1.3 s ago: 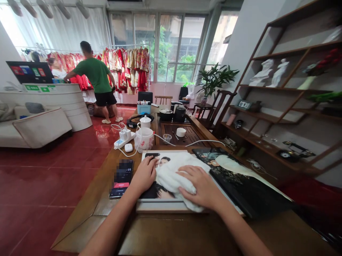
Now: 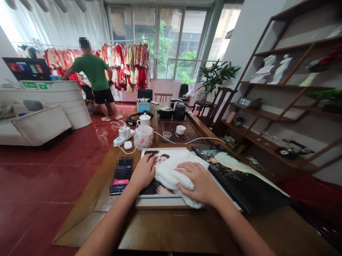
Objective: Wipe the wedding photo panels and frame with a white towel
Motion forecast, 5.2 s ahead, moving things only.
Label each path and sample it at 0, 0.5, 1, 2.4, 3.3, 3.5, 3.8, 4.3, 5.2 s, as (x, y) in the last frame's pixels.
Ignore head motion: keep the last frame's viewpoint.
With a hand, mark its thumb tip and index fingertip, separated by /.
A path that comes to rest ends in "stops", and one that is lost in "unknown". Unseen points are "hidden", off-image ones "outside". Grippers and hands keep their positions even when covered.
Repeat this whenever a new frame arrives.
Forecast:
white towel: (181, 178) (185, 167) (191, 170) (177, 178) (184, 171) (184, 171) (190, 167) (185, 172) (181, 175)
right hand: (180, 185)/(175, 172) (182, 178)/(178, 167) (183, 177)/(179, 166) (181, 187)/(173, 173) (182, 181)/(177, 168) (182, 181)/(176, 168) (184, 176)/(180, 165) (183, 180)/(179, 168) (182, 183)/(176, 170)

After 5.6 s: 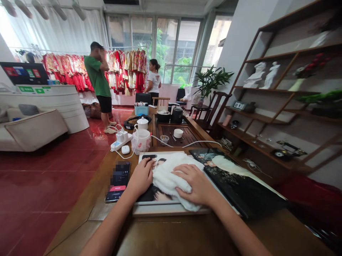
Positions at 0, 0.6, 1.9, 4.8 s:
white towel: (177, 179) (182, 174) (179, 175) (186, 178)
left hand: (151, 170)/(156, 162) (152, 169)/(156, 162) (152, 170)/(157, 164) (167, 212)/(172, 198)
right hand: (178, 188)/(172, 175) (178, 183)/(174, 171) (178, 185)/(173, 173) (224, 234)/(211, 211)

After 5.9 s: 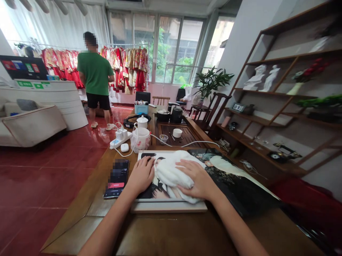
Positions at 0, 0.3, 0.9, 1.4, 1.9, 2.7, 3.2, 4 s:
white towel: (178, 174) (176, 180) (182, 171) (173, 181) (176, 176) (181, 171) (182, 171) (177, 173)
right hand: (180, 188)/(174, 169) (176, 197)/(172, 178) (178, 185)/(173, 167) (176, 196)/(169, 178) (177, 191)/(170, 172) (180, 186)/(174, 169) (177, 183)/(173, 166) (177, 186)/(170, 168)

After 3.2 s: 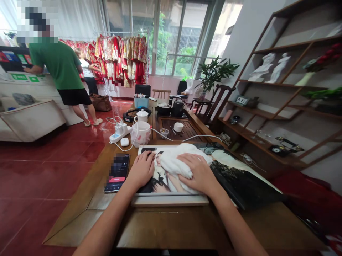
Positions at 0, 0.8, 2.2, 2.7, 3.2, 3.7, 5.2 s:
white towel: (185, 165) (179, 167) (182, 165) (179, 170) (177, 174) (179, 168) (182, 167)
right hand: (179, 176)/(175, 160) (178, 179)/(172, 162) (181, 178)/(175, 162) (181, 185)/(173, 168) (180, 190)/(171, 173) (173, 179)/(171, 163) (176, 181)/(169, 166)

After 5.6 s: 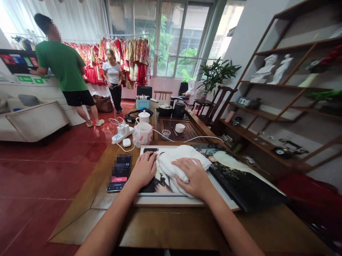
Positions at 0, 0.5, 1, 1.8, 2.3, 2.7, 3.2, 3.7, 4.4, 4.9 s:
white towel: (182, 167) (179, 168) (183, 166) (184, 165) (184, 161) (187, 174) (184, 163) (182, 169) (182, 173) (182, 159)
right hand: (176, 179)/(170, 165) (175, 182)/(169, 168) (177, 179)/(172, 164) (177, 173)/(172, 162) (175, 168)/(172, 157) (179, 188)/(173, 173) (172, 169)/(169, 158) (171, 177)/(167, 164) (174, 189)/(168, 174) (172, 163)/(170, 153)

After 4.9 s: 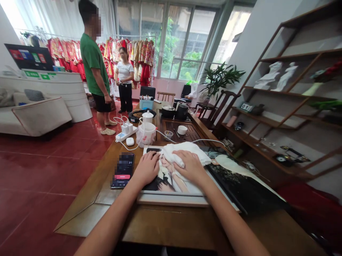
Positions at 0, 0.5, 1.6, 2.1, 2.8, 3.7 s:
white towel: (185, 160) (190, 169) (184, 164) (186, 172) (188, 170) (190, 166)
right hand: (175, 163)/(173, 153) (178, 177)/(176, 165) (172, 170)/(170, 158) (177, 184)/(173, 170) (179, 182)/(176, 169) (179, 176)/(177, 164)

